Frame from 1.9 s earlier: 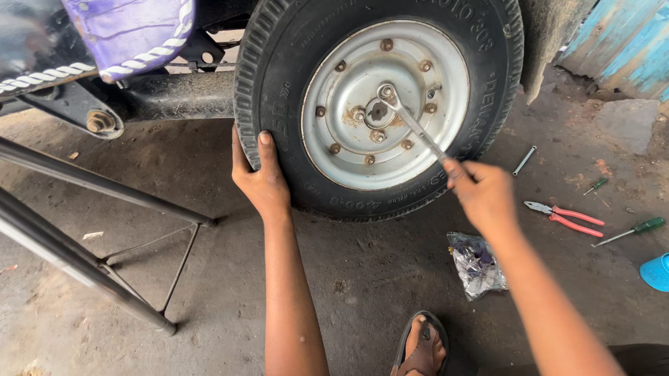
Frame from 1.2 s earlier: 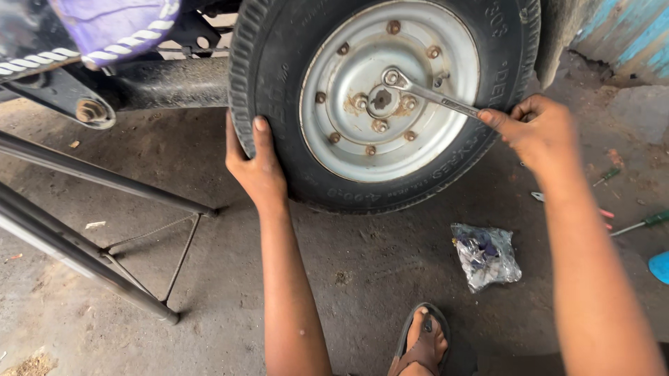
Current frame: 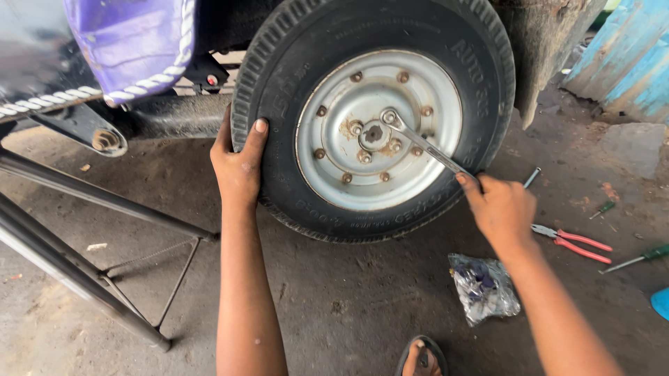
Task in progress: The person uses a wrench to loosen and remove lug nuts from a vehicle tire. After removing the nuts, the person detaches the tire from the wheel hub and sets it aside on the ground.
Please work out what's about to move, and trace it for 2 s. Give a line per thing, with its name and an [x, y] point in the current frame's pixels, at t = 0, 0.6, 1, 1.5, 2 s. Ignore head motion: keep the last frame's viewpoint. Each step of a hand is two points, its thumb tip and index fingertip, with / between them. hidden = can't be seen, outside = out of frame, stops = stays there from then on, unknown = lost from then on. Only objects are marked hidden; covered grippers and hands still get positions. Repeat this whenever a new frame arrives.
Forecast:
silver ring wrench: [434, 153] [421, 167] [419, 171] [427, 158] [424, 160]
steel lug nut: [389, 117] [392, 124] [403, 121] [394, 112] [392, 120]
left hand: [262, 122]/[239, 103] [269, 83]/[243, 56] [303, 43]/[272, 25] [259, 99]/[248, 96] [252, 126]/[241, 117]
right hand: [457, 177]/[478, 195] [438, 206]/[454, 232] [421, 223]/[434, 242] [446, 198]/[460, 213] [444, 192]/[462, 210]

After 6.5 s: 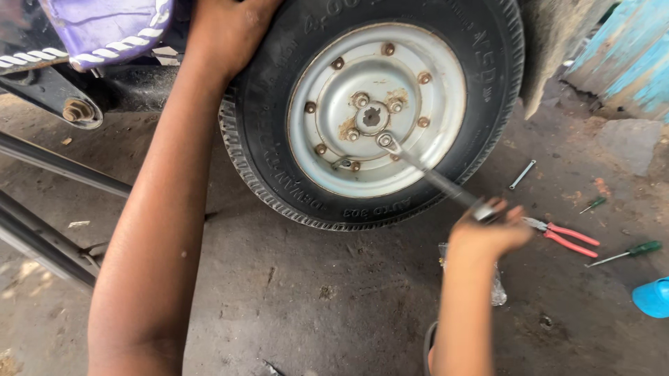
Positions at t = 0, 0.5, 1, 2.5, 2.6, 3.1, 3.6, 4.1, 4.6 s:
silver ring wrench: [434, 176] [396, 184] [328, 196] [321, 207] [407, 188] [411, 230] [424, 263] [410, 114] [407, 161]
black tire on silver rim: [373, 113] [379, 110] [384, 108] [395, 108] [394, 108] [387, 108] [388, 117] [383, 97] [380, 110]
steel lug nut: [385, 140] [390, 137] [398, 133] [405, 135] [406, 134] [400, 127] stops
steel lug nut: [396, 106] [396, 106] [396, 106] [396, 106] [396, 106] [396, 106] [396, 106] [403, 92] [402, 101]
right hand: [523, 214]/[517, 207] [399, 51]/[428, 14] [344, 177]/[297, 152] [320, 182]/[326, 139] [355, 197]/[354, 163] [412, 196]/[420, 181] [430, 202]/[430, 187] [406, 112]/[418, 102] [401, 116]/[414, 113]

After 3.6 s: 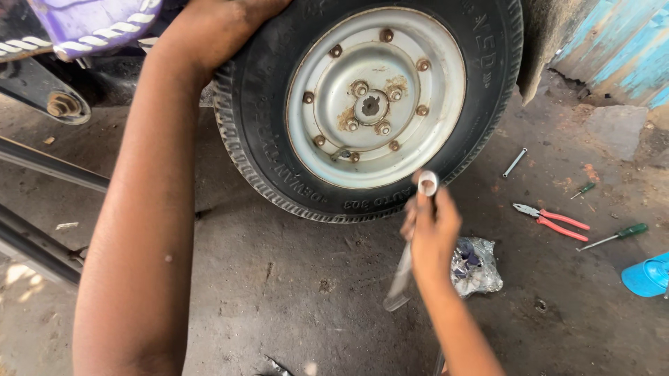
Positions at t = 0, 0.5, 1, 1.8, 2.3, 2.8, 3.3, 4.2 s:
silver ring wrench: [410, 249] [393, 97] [391, 146] [400, 114] [437, 112] [437, 112] [437, 112] [462, 35]
black tire on silver rim: [372, 102] [366, 82] [364, 95] [365, 88] [367, 89] [369, 90] [371, 84] [363, 91]
steel lug nut: [395, 94] [386, 74] [385, 84] [386, 69] [402, 65] [402, 65] [402, 65] [371, 68]
left hand: outside outside outside [381, 74]/outside unknown
right hand: [417, 189]/[416, 174] [391, 97]/[402, 87] [386, 102]/[399, 99] [393, 185]/[398, 168] [440, 251]/[417, 235] [451, 241]/[426, 226] [589, 138]/[559, 119] [479, 44]/[517, 35]

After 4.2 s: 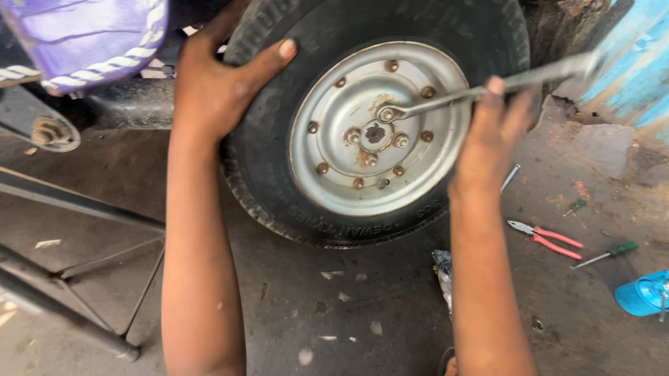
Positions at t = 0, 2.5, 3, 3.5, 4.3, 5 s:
silver ring wrench: [486, 91] [501, 217] [390, 330] stops
right hand: [493, 86]/[528, 74] [491, 229]/[494, 228] [449, 204]/[453, 207] [378, 122]/[407, 108] [388, 117]/[410, 121] [366, 118]/[410, 89]

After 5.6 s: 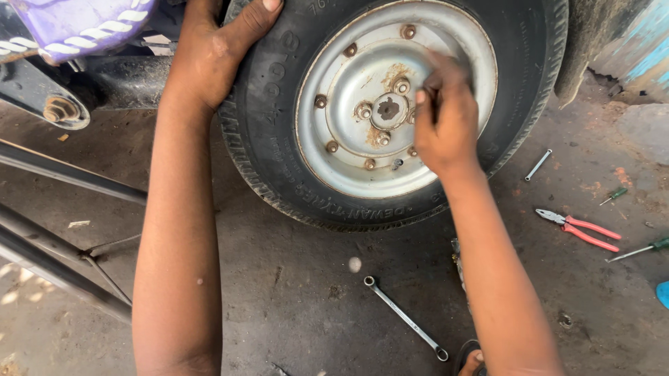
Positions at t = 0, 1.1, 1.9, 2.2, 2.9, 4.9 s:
black tire on silver rim: [390, 106] [392, 107] [390, 106] [390, 105] [392, 104] [371, 103]
steel lug nut: hidden [415, 116] [416, 119] [414, 120] hidden [412, 98]
left hand: [273, 4]/outside [264, 15]/[257, 10] [266, 3]/outside outside outside outside
right hand: [398, 94]/[422, 53] [376, 104]/[416, 84] [396, 95]/[412, 78] [403, 98]/[396, 85] [407, 91]/[392, 77] [442, 102]/[536, 50]

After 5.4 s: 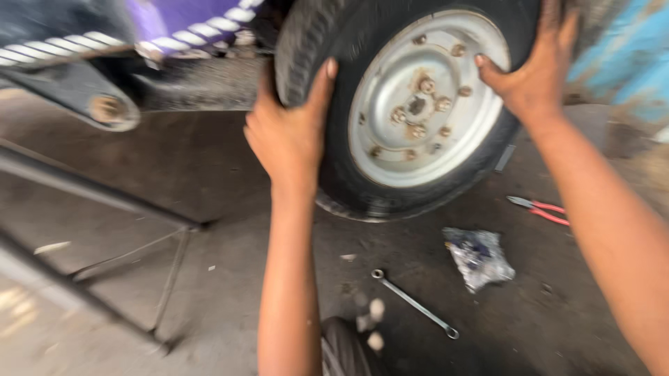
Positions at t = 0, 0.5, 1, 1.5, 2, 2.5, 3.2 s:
silver ring wrench: [415, 304] [415, 304] [425, 281] [405, 277] [418, 244] [431, 188] [434, 181]
black tire on silver rim: [420, 102] [423, 94] [436, 99] [444, 98] [434, 92] [429, 96] [425, 96]
left hand: [333, 66]/[268, 63] [329, 90]/[288, 87] [344, 147]/[321, 138] [400, 202]/[386, 199] [361, 73]/[302, 38] [357, 78]/[302, 58] [345, 97]/[292, 85]
right hand: [486, 69]/outside [481, 48]/outside [429, 274]/[440, 262] [419, 294]/[424, 288] [440, 260]/[414, 258] [434, 206]/[428, 211] [436, 196]/[439, 210]

